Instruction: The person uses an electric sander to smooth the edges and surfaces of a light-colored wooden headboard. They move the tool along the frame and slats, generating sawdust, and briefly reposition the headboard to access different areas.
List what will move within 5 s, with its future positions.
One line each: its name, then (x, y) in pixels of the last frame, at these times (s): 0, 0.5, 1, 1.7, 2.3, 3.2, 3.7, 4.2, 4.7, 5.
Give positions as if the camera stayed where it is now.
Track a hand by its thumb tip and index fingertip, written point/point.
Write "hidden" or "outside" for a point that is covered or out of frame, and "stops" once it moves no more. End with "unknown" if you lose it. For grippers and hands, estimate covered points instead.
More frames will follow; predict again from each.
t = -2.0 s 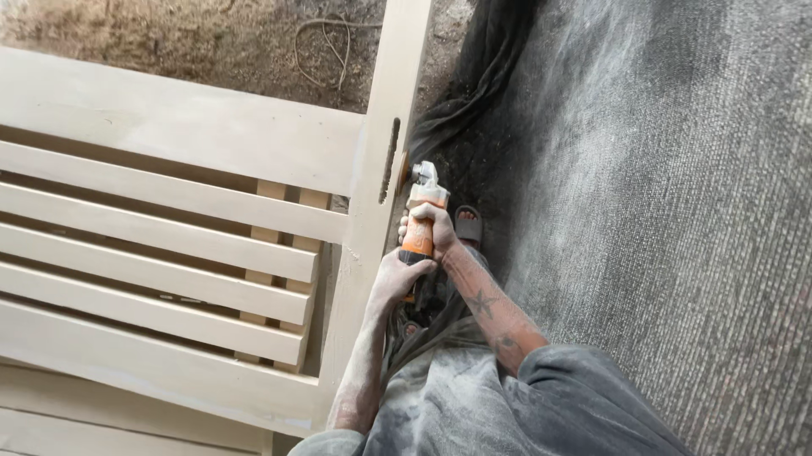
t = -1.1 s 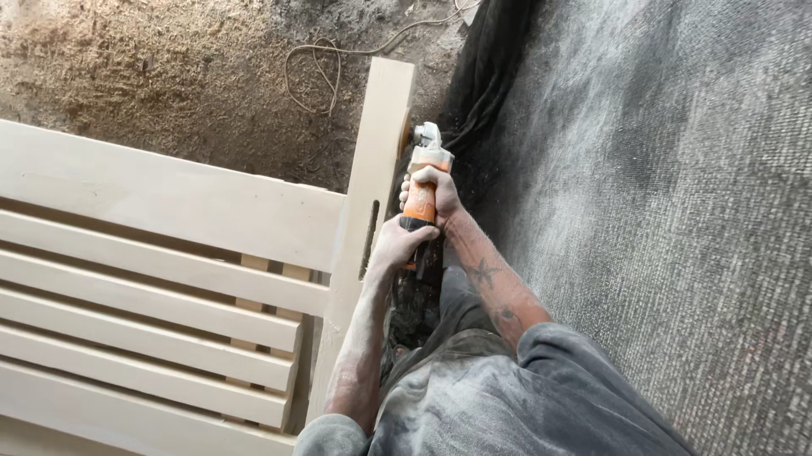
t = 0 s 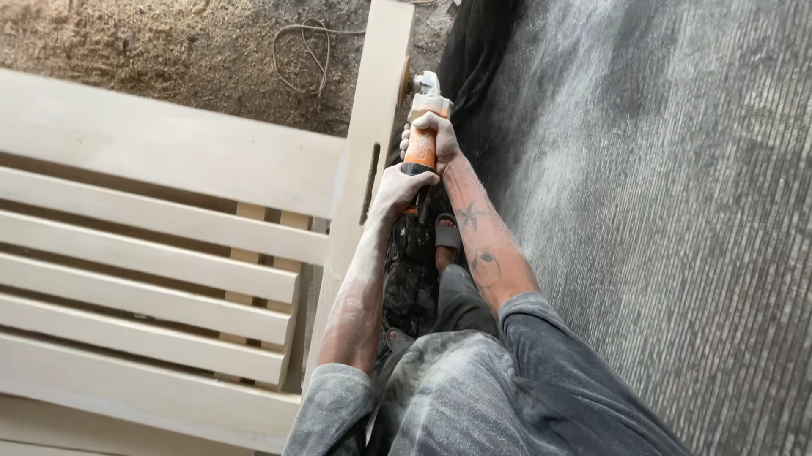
orange corded disc sander: (422, 136) (403, 238) (387, 315) (373, 380) (363, 427) outside outside (459, 374) (516, 258) (514, 110)
left hand: (435, 179)/(424, 176) (413, 280)/(406, 272) (397, 356)/(390, 343) (381, 422)/(376, 407) outside outside outside (353, 377)/(320, 360) (344, 318)/(306, 316) (323, 299)/(286, 309)
right hand: (418, 125)/(410, 126) (397, 229)/(391, 225) (381, 306)/(374, 299) (367, 374)/(360, 366) (359, 414)/(354, 407) outside outside/(378, 446) (455, 355)/(441, 336) (519, 230)/(495, 219) (514, 78)/(490, 78)

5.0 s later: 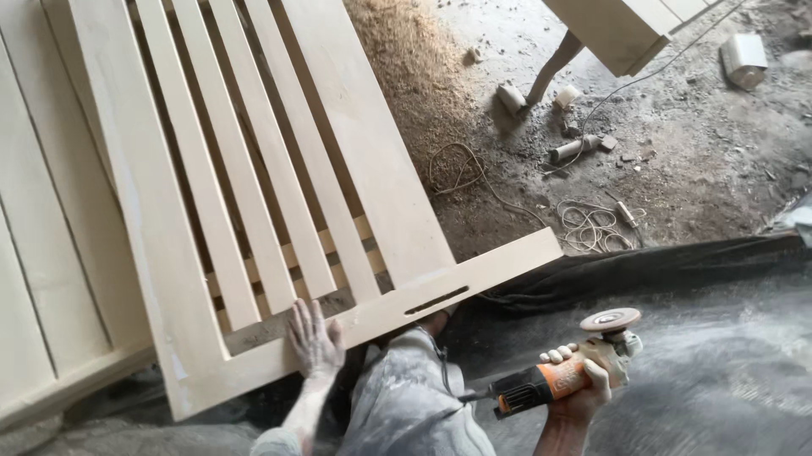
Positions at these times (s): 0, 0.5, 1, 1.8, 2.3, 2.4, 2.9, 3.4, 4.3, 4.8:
orange corded disc sander: (568, 374) (695, 287) (750, 196) (654, 97) (628, 52) (612, 59) (526, 107) (462, 33) outside outside
left hand: (336, 322)/(310, 299) (387, 294)/(350, 297) (458, 271)/(423, 286) (531, 191)/(524, 196) (591, 119)/(577, 136) (588, 116)/(580, 128) (571, 96)/(549, 113) (501, 26)/(482, 60) outside outside
right hand: (588, 361)/(573, 343) (711, 264)/(684, 254) (769, 171)/(736, 167) (654, 74)/(631, 81) (621, 33)/(604, 43) (602, 42)/(586, 54) (511, 105)/(501, 118) (456, 32)/(448, 40) outside outside

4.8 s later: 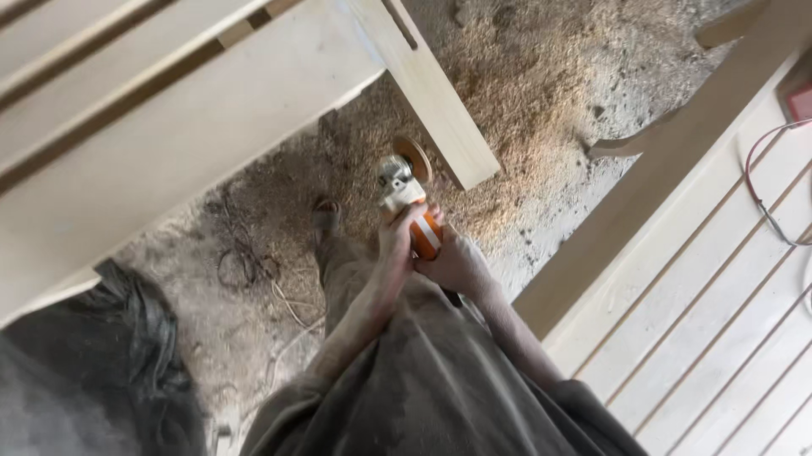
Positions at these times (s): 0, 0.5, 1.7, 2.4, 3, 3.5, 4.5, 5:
orange corded disc sander: (417, 222) (441, 235) (453, 236) (459, 240) (450, 223) (452, 230) (436, 206) (433, 203)
left hand: (422, 200)/(422, 191) (441, 212)/(444, 212) (454, 213)/(458, 212) (461, 220)/(465, 218) (452, 204)/(453, 199) (454, 209)/(456, 206) (438, 183)/(442, 181) (436, 185)/(439, 182)
right hand: (415, 252)/(434, 227) (455, 281)/(456, 276) (465, 283)/(465, 273) (472, 289)/(471, 281) (465, 270)/(465, 265) (468, 276)/(467, 271) (450, 250)/(450, 250) (447, 249)/(448, 249)

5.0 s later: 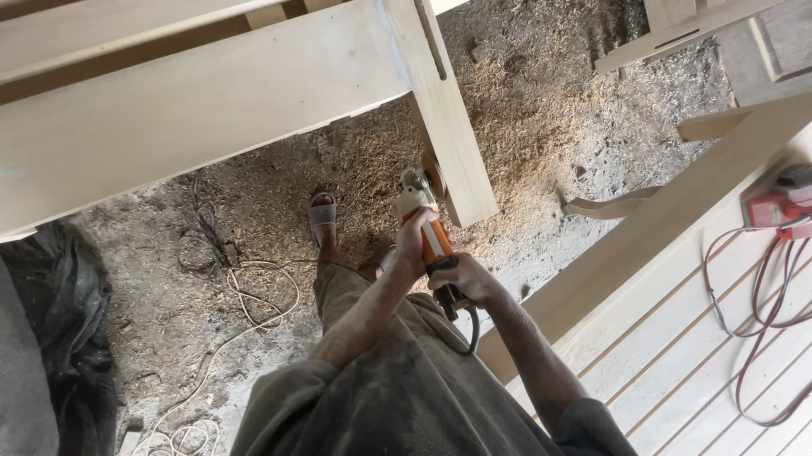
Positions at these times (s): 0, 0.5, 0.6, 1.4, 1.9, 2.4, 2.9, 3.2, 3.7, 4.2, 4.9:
orange corded disc sander: (429, 233) (422, 199) (418, 200) (411, 187) (409, 184) (409, 182) (411, 180) (414, 186) (426, 220) (434, 243) (419, 201)
left hand: (435, 215)/(437, 213) (426, 181)/(430, 181) (423, 178)/(426, 180) (417, 166)/(422, 167) (416, 165)/(419, 165) (415, 161)/(419, 161) (417, 161)/(421, 162) (421, 167)/(423, 166) (432, 199)/(435, 196) (439, 222)/(441, 216) (425, 178)/(427, 179)
right hand: (434, 282)/(434, 282) (425, 251)/(427, 254) (420, 245)/(421, 248) (414, 234)/(418, 239) (410, 233)/(412, 238) (410, 231)/(412, 235) (411, 231)/(414, 235) (414, 238)/(417, 240) (428, 269)/(429, 271) (438, 289)/(436, 290) (417, 247)/(420, 249)

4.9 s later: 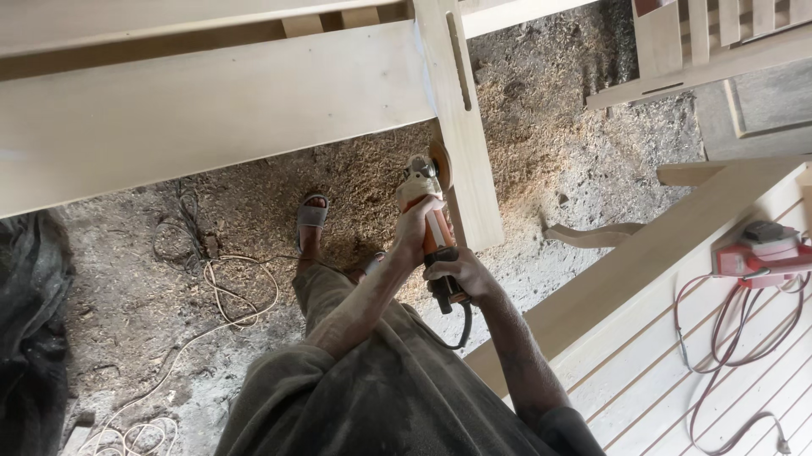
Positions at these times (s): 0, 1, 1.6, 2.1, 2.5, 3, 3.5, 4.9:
orange corded disc sander: (433, 224) (443, 273) (436, 240) (430, 210) (437, 246) (447, 288) (438, 257) (438, 261)
left hand: (440, 203)/(440, 203) (456, 255)/(455, 251) (447, 219)/(446, 219) (440, 194)/(439, 194) (447, 224)/(446, 224) (457, 271)/(455, 266) (446, 236)/(449, 236) (449, 243)/(450, 243)
right hand: (429, 271)/(429, 271) (445, 325)/(441, 321) (437, 288)/(433, 286) (424, 271)/(425, 262) (440, 292)/(436, 293) (449, 339)/(444, 335) (439, 303)/(436, 302) (439, 311)/(438, 311)

